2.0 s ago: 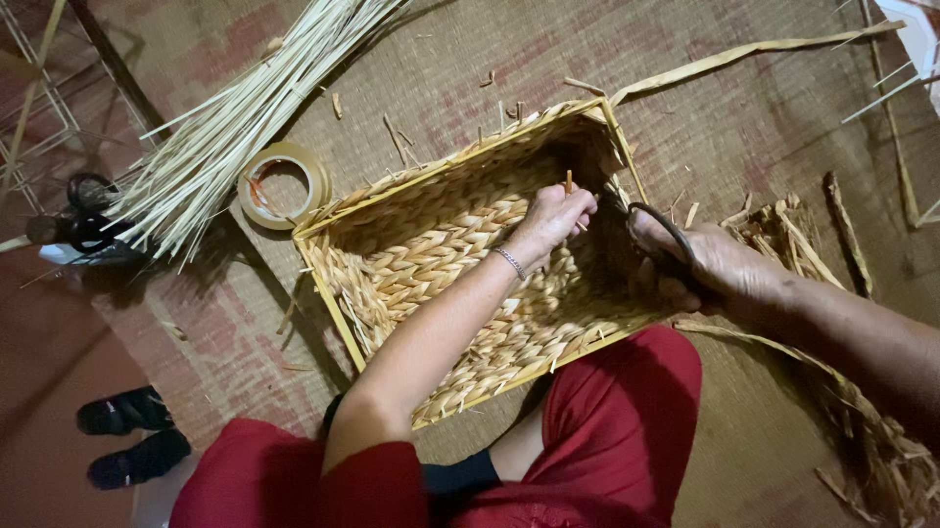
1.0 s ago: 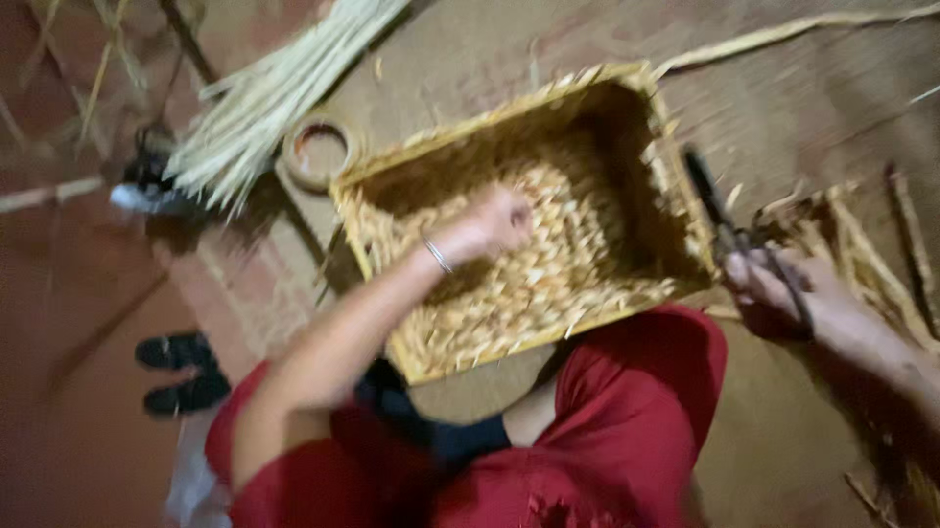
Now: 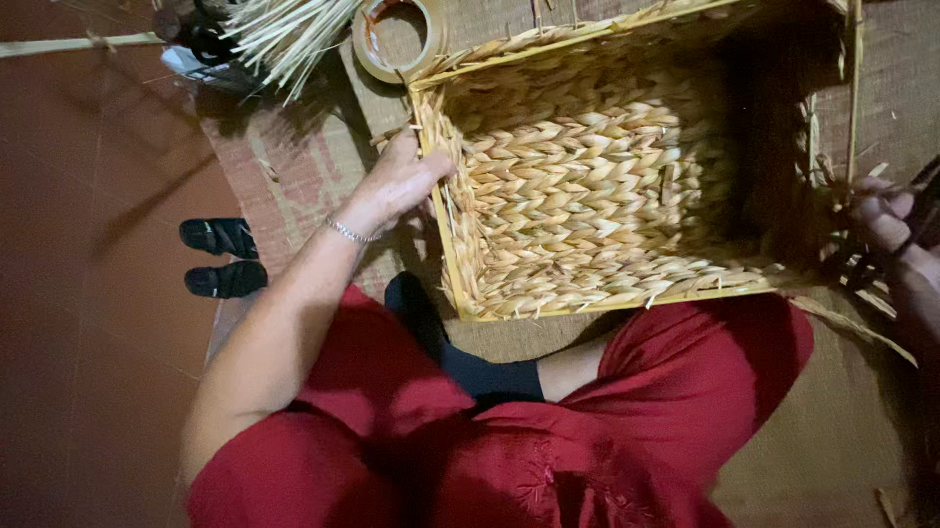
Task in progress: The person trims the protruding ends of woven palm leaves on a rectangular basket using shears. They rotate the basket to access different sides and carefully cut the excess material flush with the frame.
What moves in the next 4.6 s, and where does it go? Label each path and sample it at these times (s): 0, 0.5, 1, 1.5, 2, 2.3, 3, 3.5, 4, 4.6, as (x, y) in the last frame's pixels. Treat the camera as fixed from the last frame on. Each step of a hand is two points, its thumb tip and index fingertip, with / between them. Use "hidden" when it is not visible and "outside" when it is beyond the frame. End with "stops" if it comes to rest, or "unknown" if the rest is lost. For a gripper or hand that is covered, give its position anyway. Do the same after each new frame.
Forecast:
rectangular woven basket: (632, 164) (681, 152) (678, 144) (698, 154) (639, 147) (650, 147) (639, 155) (640, 153) (629, 148) (642, 143)
black metal shears: (903, 227) outside (794, 225) (787, 240) (771, 245) (767, 252) (771, 249) (730, 240) (723, 244) (724, 248)
left hand: (448, 162)/(447, 162) (472, 159)/(465, 125) (492, 178)/(485, 165) (528, 232)/(508, 232) (651, 219)/(656, 217) (665, 227)/(666, 220) (661, 218)/(660, 215) (667, 218)/(667, 214) (597, 209)/(592, 197) (625, 220)/(623, 226)
right hand: (853, 214)/(847, 197) outside/(918, 187) (810, 265)/(842, 233) (787, 274)/(816, 247) (770, 286)/(808, 243) (777, 288)/(795, 226) (749, 293)/(769, 204) (713, 289)/(741, 232) (716, 285)/(743, 236) (709, 301)/(733, 231)

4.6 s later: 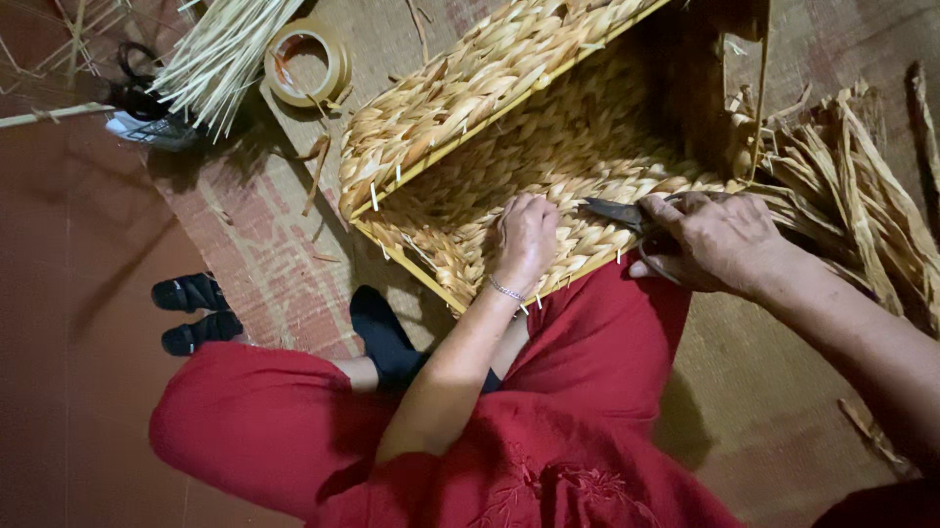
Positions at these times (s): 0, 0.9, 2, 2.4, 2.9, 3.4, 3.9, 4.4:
black metal shears: (640, 220) (610, 219) (619, 233) (595, 248) (592, 254) (603, 243) (594, 233) (601, 248)
left hand: (553, 210)/(554, 216) (553, 215)/(550, 218) (540, 235)/(539, 237) (539, 238)/(535, 238) (535, 237)/(532, 236) (516, 239)/(511, 218) (520, 233)/(520, 226) (528, 237)/(528, 234)
right hand: (637, 274)/(646, 202) (618, 261)/(625, 206) (631, 281)/(628, 212) (608, 292)/(598, 226) (601, 293)/(598, 242) (607, 291)/(590, 213) (603, 277)/(602, 220) (618, 294)/(652, 259)

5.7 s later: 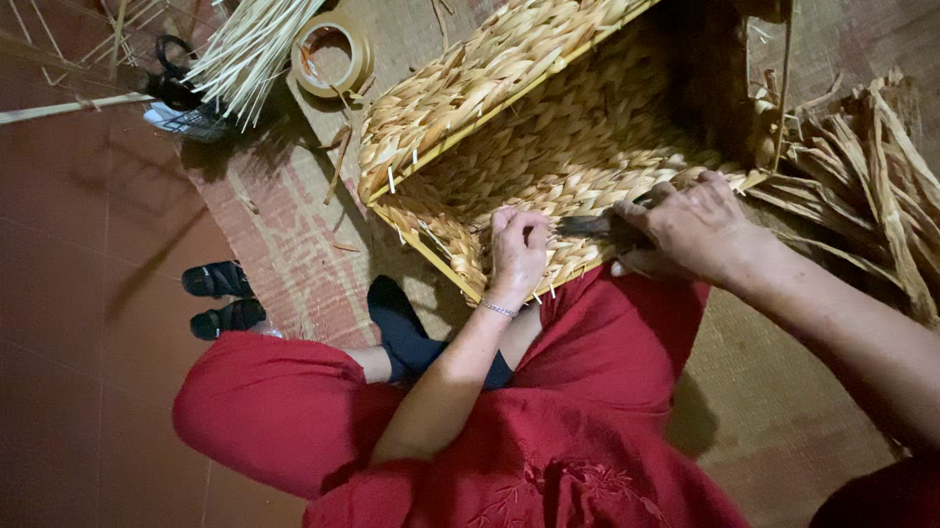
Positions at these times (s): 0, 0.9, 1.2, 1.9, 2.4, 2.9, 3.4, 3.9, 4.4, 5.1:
rectangular woven basket: (570, 125) (572, 125) (571, 119) (574, 122) (562, 114) (572, 146) (460, 80) (480, 99) (537, 122) (496, 165)
black metal shears: (611, 227) (593, 235) (580, 236) (860, 130) (865, 128) (757, 352) (427, 357) (765, 210) (723, 253) (575, 276)
left hand: (542, 227)/(542, 222) (540, 222)/(535, 221) (539, 222)/(534, 221) (552, 216)/(548, 207) (608, 273)/(606, 220) (546, 342)/(546, 272) (432, 226)/(442, 177) (382, 274)/(389, 192) (381, 261)/(379, 253) (382, 270)/(380, 257)
right hand: (619, 266)/(613, 204) (597, 263)/(609, 227) (589, 268)/(613, 234) (818, 133)/(863, 114) (804, 141)/(841, 112) (705, 337)/(747, 297) (420, 403)/(426, 326) (702, 239)/(733, 162) (666, 279)/(719, 203) (587, 369)/(589, 238)

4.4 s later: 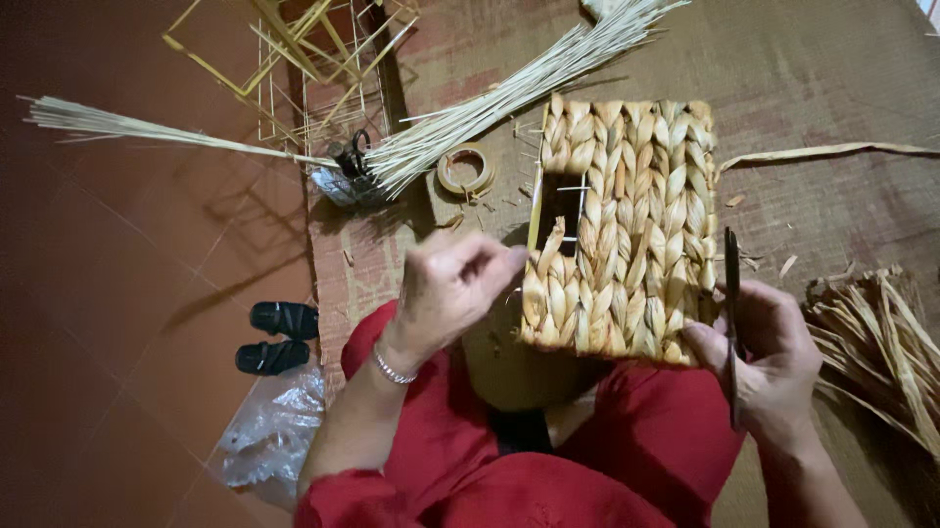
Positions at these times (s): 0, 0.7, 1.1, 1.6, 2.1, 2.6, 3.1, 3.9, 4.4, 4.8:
rectangular woven basket: (620, 227) (618, 219) (610, 223) (613, 224) (613, 224) (601, 219) (591, 215) (586, 219) (595, 224) (595, 224)
black metal shears: (731, 315) (645, 298) (613, 294) (621, 298) (747, 340) (635, 272) (592, 258) (582, 266) (588, 274) (730, 263)
left hand: (521, 263)/(514, 264) (541, 253)/(543, 245) (540, 260)/(543, 253) (502, 205)/(502, 188) (492, 248)/(500, 241) (499, 252)/(492, 251) (502, 251)/(486, 255) (502, 256)/(486, 261) (489, 249)/(475, 254) (463, 246)/(458, 221)
right hand: (694, 329)/(728, 286) (644, 364)/(656, 280) (642, 330)/(612, 256) (626, 348)/(627, 258) (703, 379)/(742, 298) (651, 336)/(645, 243) (637, 269)/(604, 212) (625, 273)/(606, 207) (651, 297)/(593, 224) (742, 322)/(763, 254)

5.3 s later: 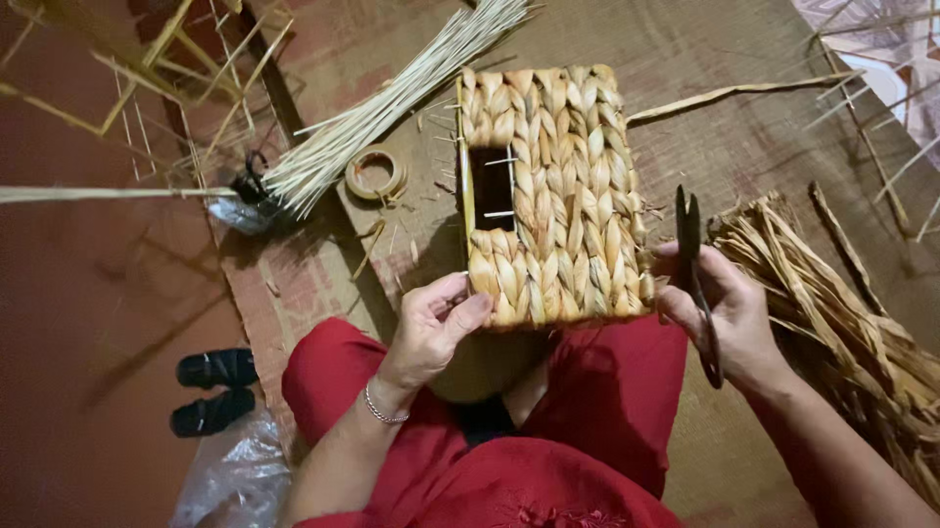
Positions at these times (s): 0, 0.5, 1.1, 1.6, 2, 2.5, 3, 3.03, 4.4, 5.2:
rectangular woven basket: (555, 198) (535, 211) (534, 214) (536, 213) (532, 209) (526, 207) (528, 210) (529, 210) (544, 210) (532, 192)
black metal shears: (693, 279) (657, 295) (636, 276) (607, 290) (688, 261) (677, 273) (662, 270) (659, 270) (654, 266) (644, 298)
left hand: (486, 300)/(499, 291) (473, 296)/(438, 302) (542, 208)/(533, 211) (539, 212)/(533, 211) (471, 205)/(487, 192) (554, 264)/(546, 260) (563, 256)/(557, 248) (559, 254)/(552, 247) (526, 232)/(517, 226) (459, 275)/(476, 259)
right hand: (663, 296)/(661, 255) (648, 336)/(653, 263) (639, 333)/(631, 249) (654, 291)/(603, 252) (683, 327)/(681, 225) (678, 335)/(671, 238) (672, 329)/(653, 239) (669, 328)/(651, 237) (671, 305)/(645, 232) (626, 320)/(627, 273)

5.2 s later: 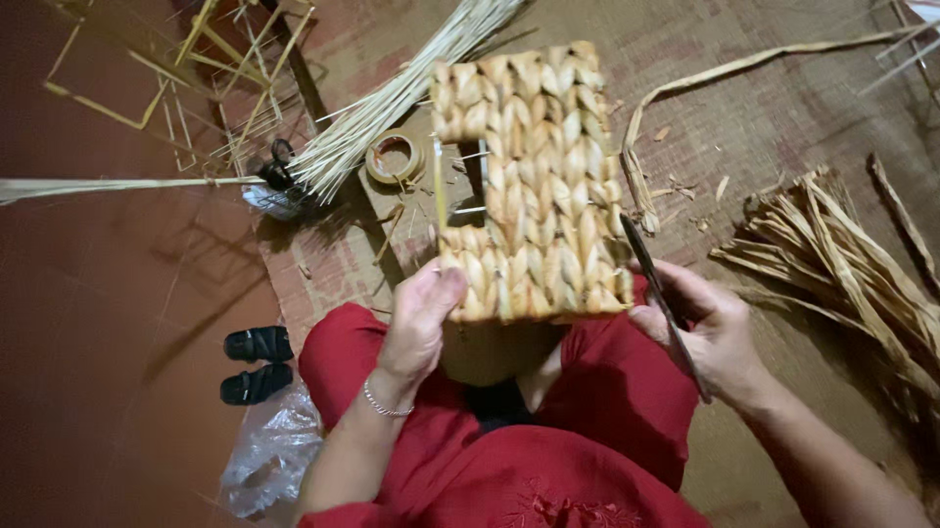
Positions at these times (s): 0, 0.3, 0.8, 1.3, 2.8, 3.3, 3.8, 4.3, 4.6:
rectangular woven basket: (529, 186) (549, 172) (494, 204) (511, 187) (512, 192) (515, 190) (515, 184) (507, 190) (507, 190)
black metal shears: (658, 293) (679, 271) (661, 185) (638, 170) (634, 172) (635, 175) (642, 171) (639, 186) (617, 225)
left hand: (458, 273)/(479, 255) (494, 254)/(512, 233) (571, 139)/(593, 166) (581, 178)/(594, 181) (600, 175)/(597, 168) (604, 165)/(607, 163) (619, 188)/(607, 175) (592, 185)/(581, 163) (401, 192)/(392, 170)
right hand: (637, 317)/(641, 266) (662, 275)/(645, 268) (658, 165)/(645, 172) (632, 161)/(623, 170) (612, 178)/(624, 169) (612, 182)/(625, 171) (619, 182)/(630, 173) (628, 187)/(628, 184) (613, 221)/(603, 222)

